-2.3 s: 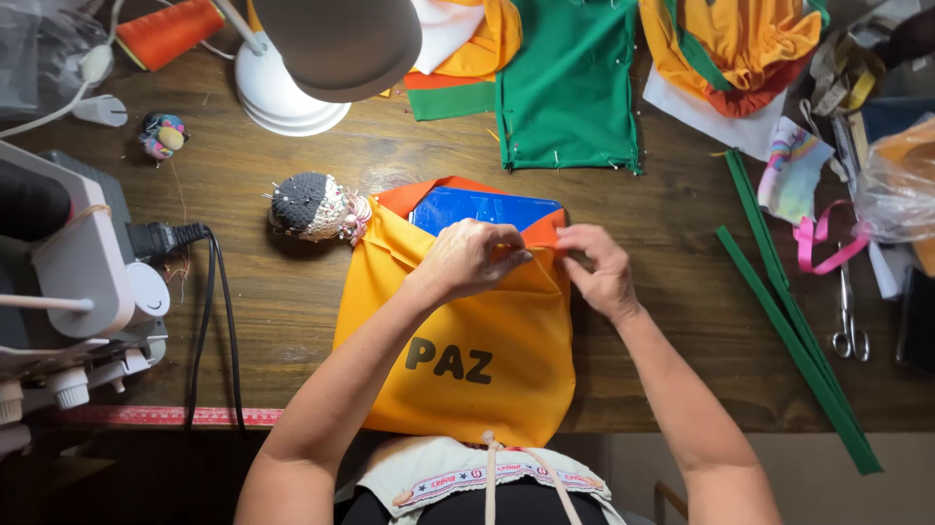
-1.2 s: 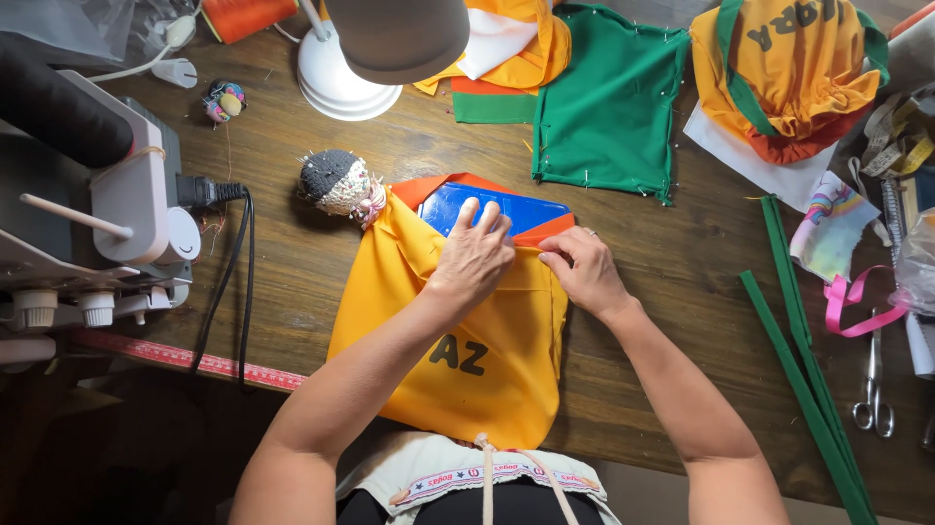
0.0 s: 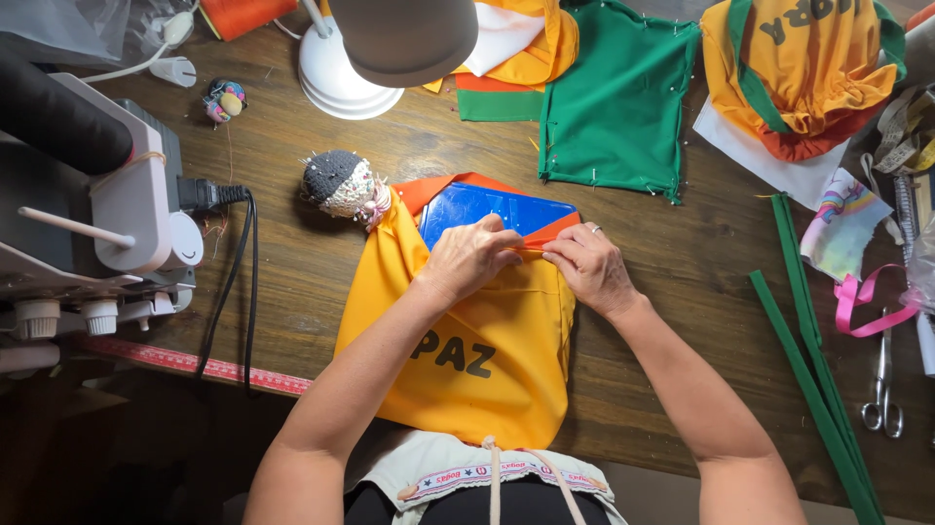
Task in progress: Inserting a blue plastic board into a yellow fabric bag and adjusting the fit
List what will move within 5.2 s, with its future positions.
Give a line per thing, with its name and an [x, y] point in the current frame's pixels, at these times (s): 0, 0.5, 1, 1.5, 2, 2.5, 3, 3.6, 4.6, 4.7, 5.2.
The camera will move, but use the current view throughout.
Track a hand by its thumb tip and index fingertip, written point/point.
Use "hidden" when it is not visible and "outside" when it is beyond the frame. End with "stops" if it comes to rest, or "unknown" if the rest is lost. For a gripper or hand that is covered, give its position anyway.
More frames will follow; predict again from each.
yellow fabric bag with PAZ lettering and orange lining: [456, 328] [457, 326] [469, 329] [474, 330] [474, 329] [472, 329] [475, 328] [475, 328] [477, 333] [480, 334] [491, 328]
blue plastic board: [491, 209] [491, 209] [503, 226] [516, 230] stops
left hand: [522, 254]/[515, 249] [528, 250]/[521, 252] [550, 263]/[539, 257] [551, 247]/[535, 258] [549, 260]/[543, 258] [558, 270]/[550, 253] [543, 253]/[536, 256] [541, 258]/[539, 252] [546, 255]/[542, 255] stops
right hand: [543, 252]/[547, 250] [546, 255]/[550, 251] [570, 261]/[571, 275] [581, 274]/[576, 279] [574, 273]/[574, 267] [566, 261]/[563, 260] [567, 271]/[570, 267] [563, 269]/[569, 257] [566, 262]/[569, 262] [554, 228]/[560, 220] [315, 175]/[320, 169]

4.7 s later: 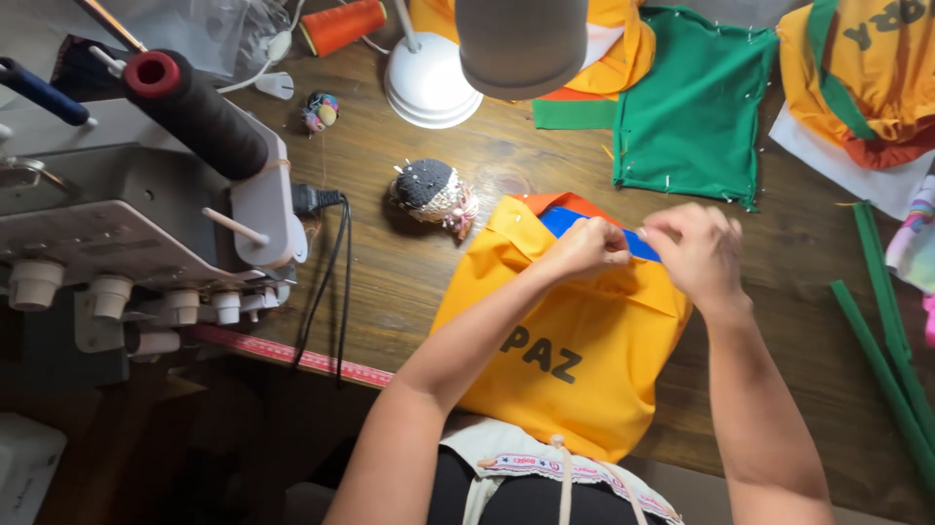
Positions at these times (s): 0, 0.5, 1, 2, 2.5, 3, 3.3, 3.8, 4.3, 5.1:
sewing pin: hidden hidden [632, 228] [628, 246] [628, 246] [626, 251] [623, 251] hidden hidden hidden
left hand: [633, 260]/[624, 259] [633, 260]/[627, 258] [626, 256]/[622, 257] [612, 251]/[608, 260] [618, 253]/[612, 260] [617, 264]/[618, 263] [613, 263]/[615, 264] [640, 260]/[640, 253] [652, 280]/[652, 265] [657, 266]/[643, 262]
right hand: [641, 232]/[648, 225] [413, 179]/[418, 174] [665, 199]/[664, 202] [644, 236]/[644, 239] [640, 243]/[642, 247] [636, 235]/[634, 236] [630, 244]/[627, 245] [666, 262]/[661, 256] [670, 277]/[674, 268] [682, 277]/[682, 272]

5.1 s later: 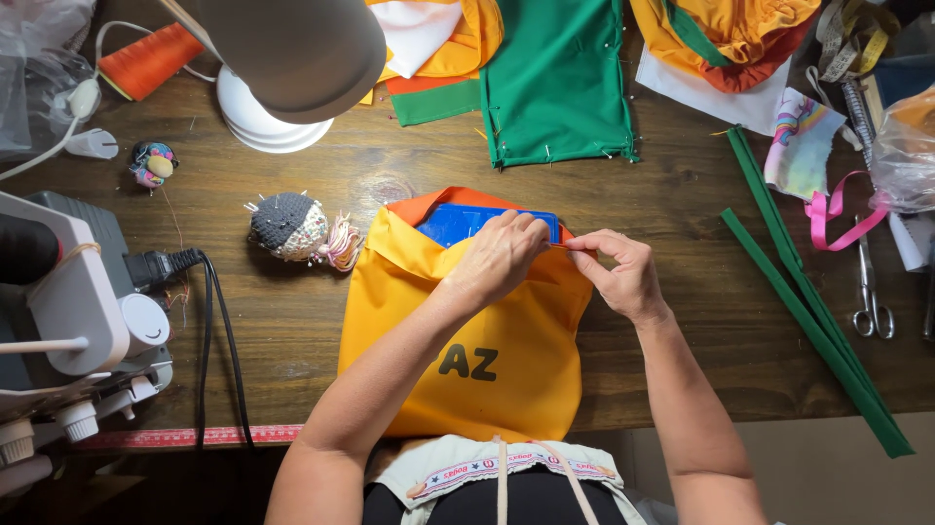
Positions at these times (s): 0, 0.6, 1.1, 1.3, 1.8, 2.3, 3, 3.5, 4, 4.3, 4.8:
left hand: [548, 245]/[536, 244] [554, 249]/[544, 248] [552, 254]/[547, 255] [545, 257]/[542, 255] [538, 261]/[539, 258] [543, 261]/[546, 257] [543, 261]/[543, 262] [547, 257]/[528, 259] [553, 254]/[553, 250] [546, 257]/[548, 253] [543, 254]/[546, 252]
right hand: [570, 252]/[569, 247] [567, 258]/[568, 251] [562, 259]/[563, 255] [561, 261]/[555, 259] [565, 260]/[566, 250] [558, 262]/[558, 256] [554, 261]/[554, 259] [505, 246]/[500, 218] [293, 243]/[283, 218] [280, 239]/[277, 224] [286, 251]/[292, 222]

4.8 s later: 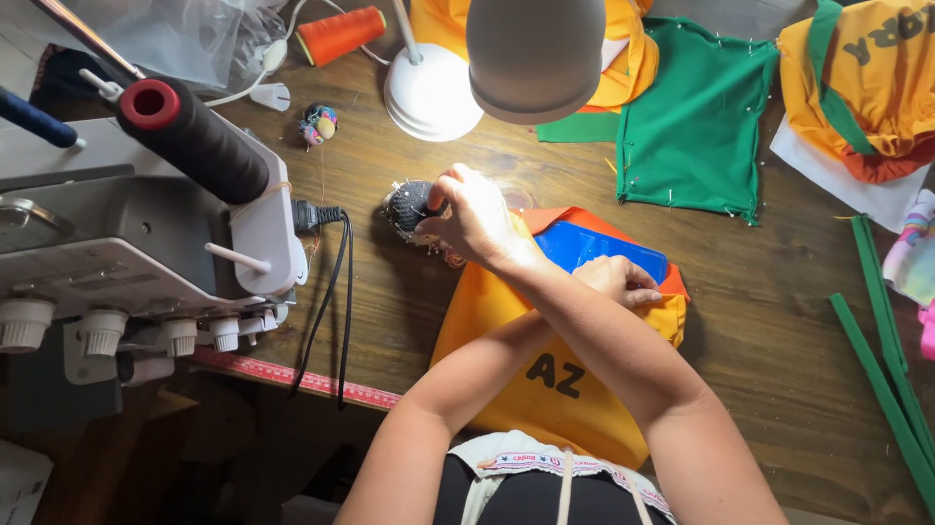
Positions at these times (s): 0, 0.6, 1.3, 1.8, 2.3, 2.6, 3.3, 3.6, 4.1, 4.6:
sewing pin: hidden hidden hidden [686, 282] [672, 283] [672, 282] [671, 284] [675, 281] [668, 281] [666, 282]
left hand: [655, 292]/[656, 292] [654, 294]/[656, 291] [624, 274]/[615, 266] [665, 289]/[664, 288] [663, 288]/[661, 290] [661, 286]/[661, 289] [657, 283]/[661, 287] [657, 284]/[659, 288] stops
right hand: [422, 231]/[437, 206] [410, 203]/[415, 198] [563, 214]/[565, 204] [691, 281]/[691, 284] [689, 268]/[687, 270] [681, 276]/[681, 278] [673, 285]/[673, 288] [705, 276]/[698, 282] [684, 270]/[683, 275] [678, 279]/[680, 283]

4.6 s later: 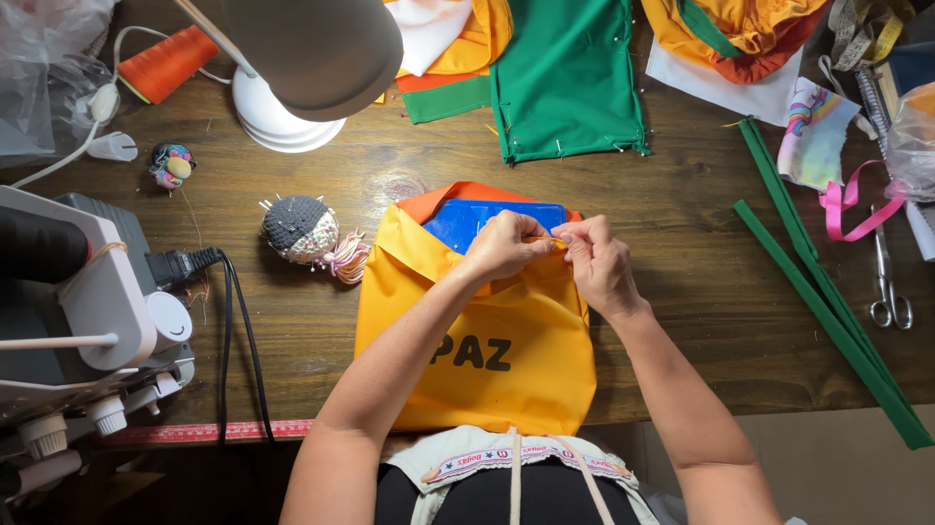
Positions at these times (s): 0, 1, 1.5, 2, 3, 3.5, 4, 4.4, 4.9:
yellow fabric bag with PAZ lettering and orange lining: [476, 322] [476, 321] [477, 323] [476, 322] [472, 322] [501, 333] [494, 334] [511, 321] [528, 346]
blue plastic board: [488, 219] [488, 219] [488, 219] [488, 219] [488, 219] [570, 236] [556, 252] [559, 230] [554, 229]
left hand: [550, 247]/[550, 249] [552, 251]/[554, 245] [547, 253]/[552, 246] [546, 255]/[555, 246] [536, 246]/[539, 246] [590, 273]/[585, 274] [529, 246]/[503, 217] [442, 201]/[441, 191] [469, 203]/[481, 233]
right hand: [568, 233]/[572, 237] [554, 219]/[557, 218] [547, 217]/[549, 217] [549, 217]/[549, 223] [560, 262]/[557, 251] [623, 294]/[616, 287] [594, 243]/[606, 231] [613, 227]/[617, 228] [635, 216]/[628, 222]

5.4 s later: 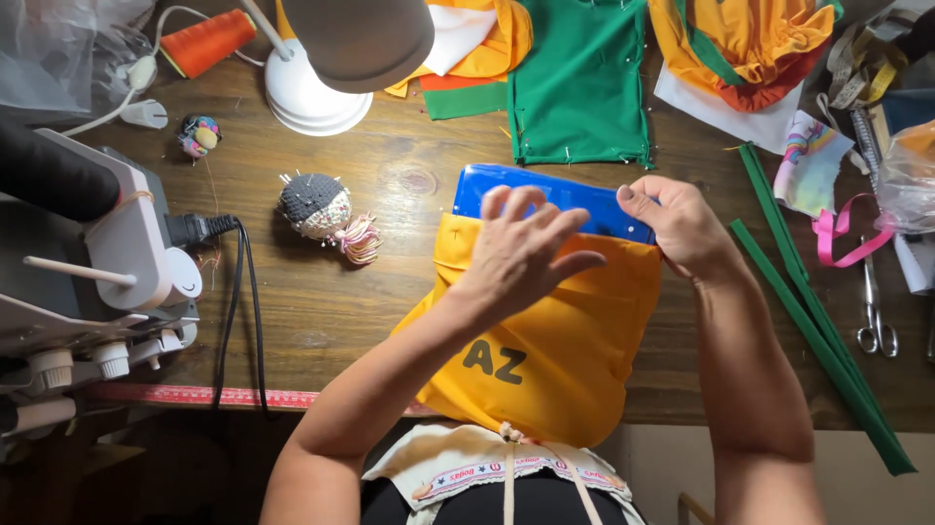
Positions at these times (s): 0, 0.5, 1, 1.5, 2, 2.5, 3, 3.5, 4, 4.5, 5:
yellow fabric bag with PAZ lettering and orange lining: [533, 324] [559, 283] [500, 270] [499, 276] [503, 318] [509, 322] [502, 326] [500, 317] [502, 318] [502, 316] [498, 310]
blue plastic board: [558, 204] [610, 132] [558, 183] [591, 180] [552, 209] stops
left hand: [601, 264]/[585, 219] [568, 184]/[537, 196] [427, 245]/[379, 190] [380, 250]/[390, 257] [387, 273]/[400, 270] [462, 292]/[460, 228] [497, 263]/[494, 260] [499, 260]/[482, 266] [492, 252]/[488, 255] [497, 252]/[492, 252] [506, 225]/[505, 223]
right hand: [618, 188]/[620, 215] [712, 143]/[691, 138] [603, 192]/[593, 201] [661, 189]/[638, 200] [616, 208]/[601, 219] [546, 263]/[560, 260] [534, 267]/[536, 263] [524, 266]/[519, 260] [520, 257]/[518, 254] [519, 247]/[527, 251] [523, 232]/[529, 230]

